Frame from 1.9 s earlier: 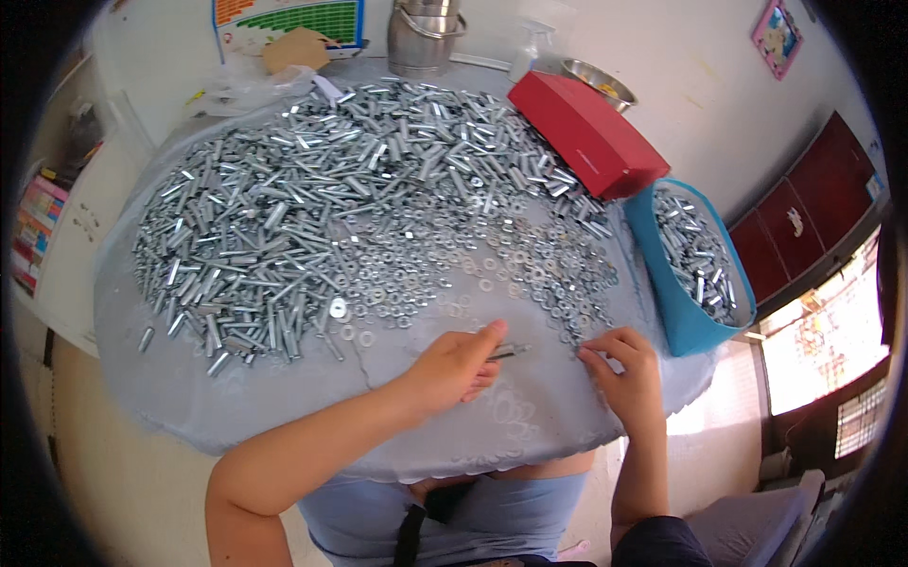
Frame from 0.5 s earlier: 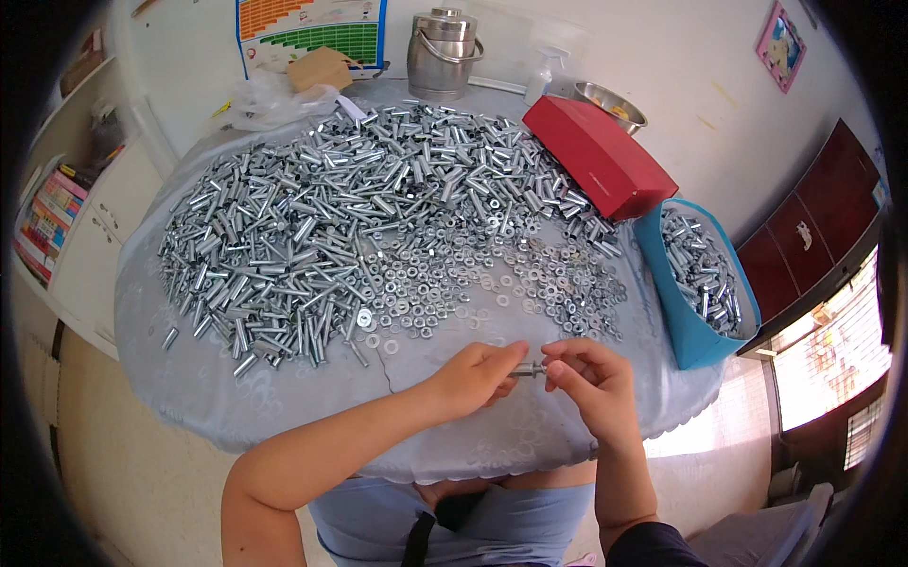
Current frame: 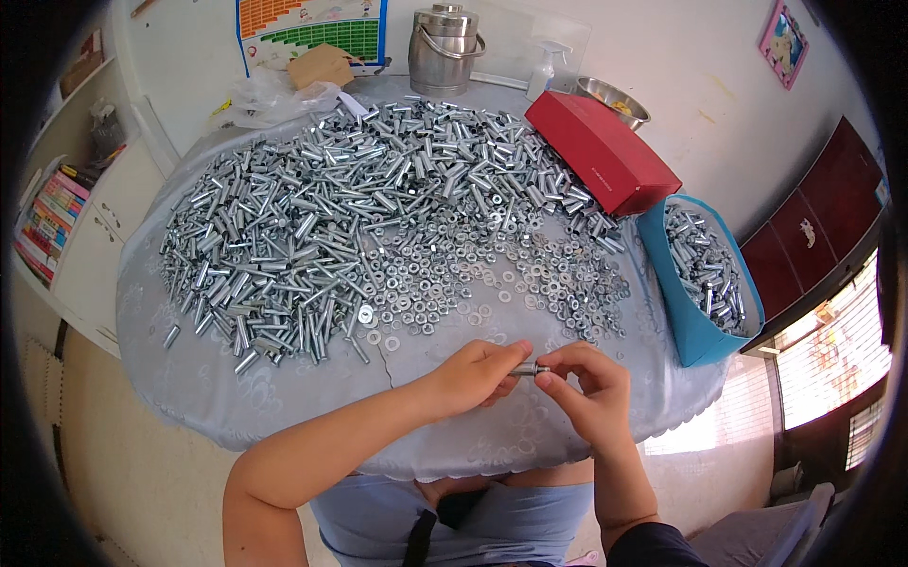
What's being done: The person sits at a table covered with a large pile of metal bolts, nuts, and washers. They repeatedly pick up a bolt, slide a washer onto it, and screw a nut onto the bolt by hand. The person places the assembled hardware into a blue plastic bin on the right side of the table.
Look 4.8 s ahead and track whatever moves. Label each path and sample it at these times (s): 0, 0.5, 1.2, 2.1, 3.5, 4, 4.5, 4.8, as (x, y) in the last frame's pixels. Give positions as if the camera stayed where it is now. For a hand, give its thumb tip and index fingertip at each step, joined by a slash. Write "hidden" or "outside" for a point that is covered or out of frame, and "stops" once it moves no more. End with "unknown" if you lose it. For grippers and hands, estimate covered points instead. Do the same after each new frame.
steel sleeve bolt: (524, 370) (522, 367) (521, 362) (507, 325) (504, 316) (501, 318) (502, 320) (505, 333)
small metal washer: (538, 370) (533, 366) (532, 360) (519, 320) hidden hidden hidden hidden
steel hex nut: hidden hidden (585, 349) (534, 305) (521, 311) (518, 313) (519, 316) (520, 332)
left hand: (528, 342)/(498, 383) (525, 340)/(491, 376) (522, 336)/(491, 374) (500, 299)/(484, 344) (493, 293)/(479, 337) (491, 293)/(481, 340) (491, 296)/(485, 342) (498, 305)/(483, 357)
right hand: (539, 381)/(543, 361) (613, 351)/(615, 336) (585, 353)/(600, 345) (533, 322)/(528, 296) (522, 326)/(519, 303) (521, 326)/(519, 302) (520, 328)/(521, 310) (517, 333)/(528, 333)

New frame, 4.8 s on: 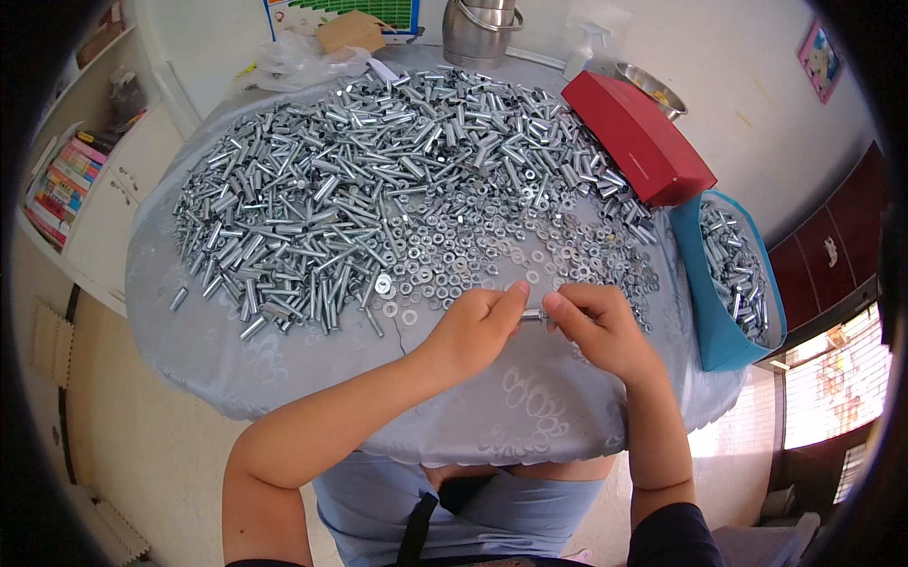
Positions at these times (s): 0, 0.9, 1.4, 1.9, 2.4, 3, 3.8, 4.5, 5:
left hand: (524, 285)/(503, 339) (530, 294)/(501, 348) (528, 292)/(498, 347) (530, 294)/(499, 349) (525, 297)/(496, 348) (524, 287)/(509, 330) (520, 299)/(501, 330) (513, 310)/(493, 344) (513, 307)/(498, 345)
right hand: (542, 317)/(553, 318) (540, 328)/(553, 337) (544, 328)/(554, 338) (546, 336)/(551, 337) (537, 341)/(549, 337) (538, 334)/(552, 348) (540, 330)/(554, 350) (735, 226)/(717, 210) (674, 228)/(667, 227)

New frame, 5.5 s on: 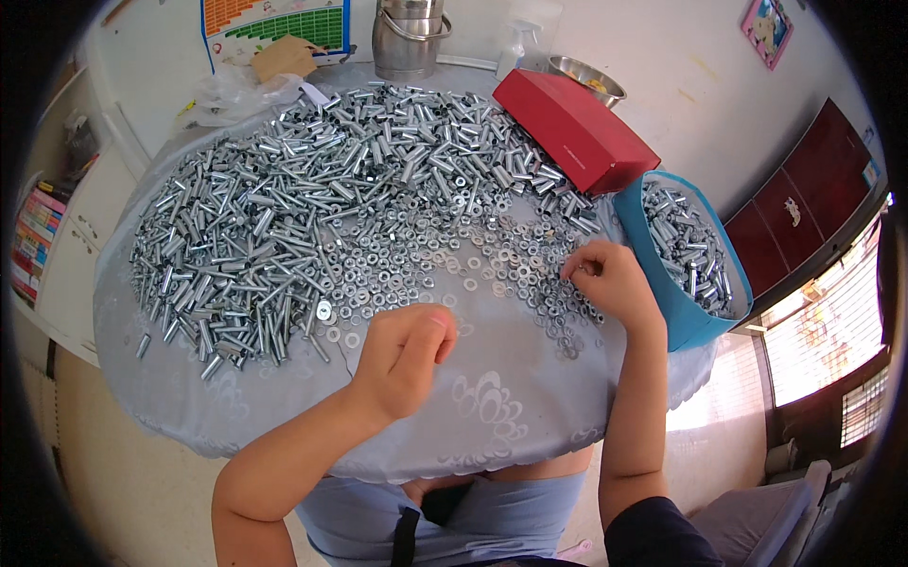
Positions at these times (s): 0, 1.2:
left hand: (437, 318)/(434, 356) (270, 254)/(275, 249)
right hand: (582, 274)/(573, 271) (524, 286)/(514, 283)

